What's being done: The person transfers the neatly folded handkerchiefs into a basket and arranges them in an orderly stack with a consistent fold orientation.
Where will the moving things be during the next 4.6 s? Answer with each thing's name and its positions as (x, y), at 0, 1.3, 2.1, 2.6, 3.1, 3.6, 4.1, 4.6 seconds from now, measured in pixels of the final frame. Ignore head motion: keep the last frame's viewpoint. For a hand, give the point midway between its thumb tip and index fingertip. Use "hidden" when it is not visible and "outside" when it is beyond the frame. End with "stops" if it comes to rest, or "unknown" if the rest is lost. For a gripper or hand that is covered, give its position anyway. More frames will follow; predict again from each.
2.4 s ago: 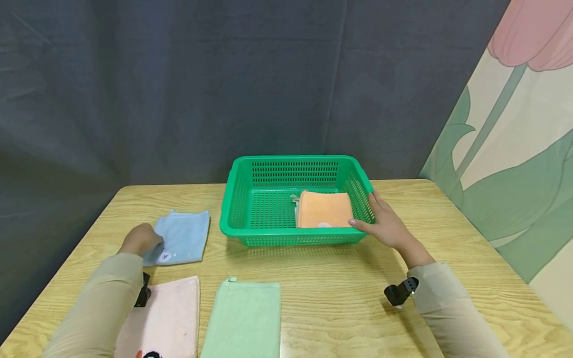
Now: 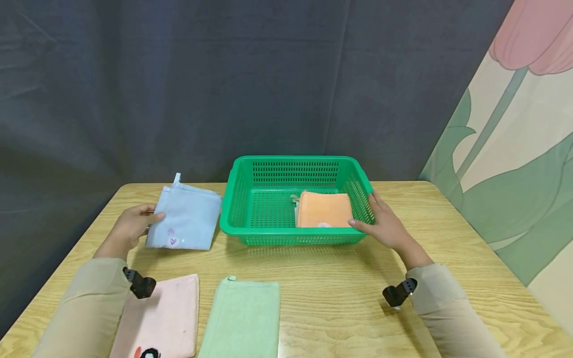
light blue folded handkerchief: (185, 218) (183, 197) (183, 186) (187, 181) (195, 179) (204, 179) (214, 180) (225, 181)
left hand: (170, 210) (166, 194) (161, 185) (163, 181) (171, 178) (183, 177) (195, 176) (206, 177)

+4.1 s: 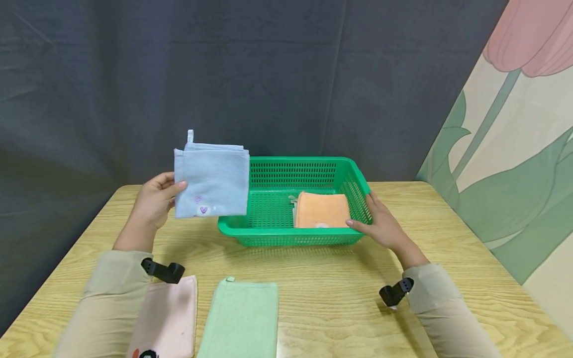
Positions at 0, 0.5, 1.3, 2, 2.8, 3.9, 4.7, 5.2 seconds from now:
light blue folded handkerchief: (212, 181) (223, 182) (237, 183) (248, 188) (259, 192) (268, 195) (271, 200) (273, 202)
left hand: (194, 177) (205, 178) (218, 179) (230, 182) (242, 185) (254, 186) (262, 189) (264, 192)

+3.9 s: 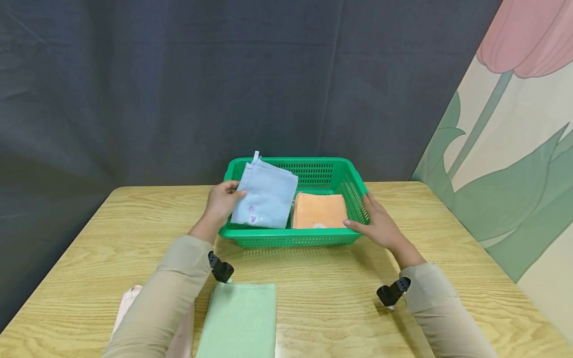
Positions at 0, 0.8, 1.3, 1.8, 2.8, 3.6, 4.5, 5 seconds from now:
light blue folded handkerchief: (265, 196) (268, 201) (270, 203) (270, 205) (269, 209) stops
left hand: (251, 187) (259, 190) (261, 192) (261, 196) (260, 205) (256, 209) (257, 208) (259, 199)

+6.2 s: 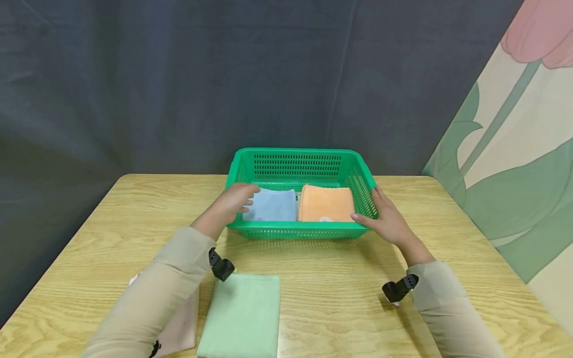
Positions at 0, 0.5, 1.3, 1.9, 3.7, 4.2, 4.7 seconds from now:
left hand: (264, 188) (257, 191) (234, 192) (217, 205) (164, 269) (161, 279) (159, 280)

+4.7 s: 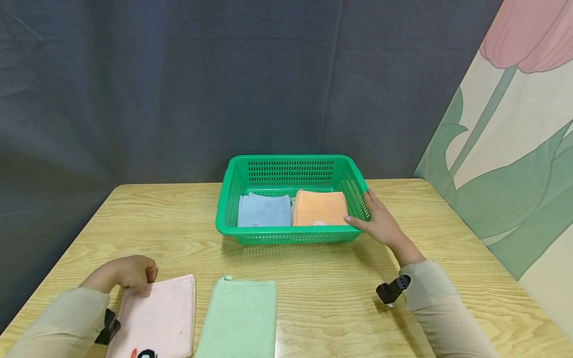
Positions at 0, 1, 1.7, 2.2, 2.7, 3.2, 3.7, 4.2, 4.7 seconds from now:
pink folded handkerchief with black emblem: (155, 319) (155, 320) (156, 317) (157, 311) (158, 300) (163, 286) (169, 274) (173, 264) (181, 257)
left hand: (155, 288) (154, 294) (161, 286) (160, 278) (158, 267) (160, 257) (163, 250) (167, 241) (171, 235)

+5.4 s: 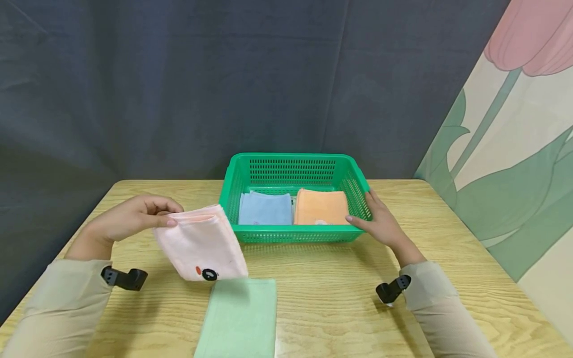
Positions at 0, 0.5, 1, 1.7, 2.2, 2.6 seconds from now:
pink folded handkerchief with black emblem: (201, 244) (212, 234) (223, 221) (231, 201) (237, 188) (243, 180)
left hand: (185, 222) (194, 212) (204, 200) (213, 182) (218, 169) (224, 161)

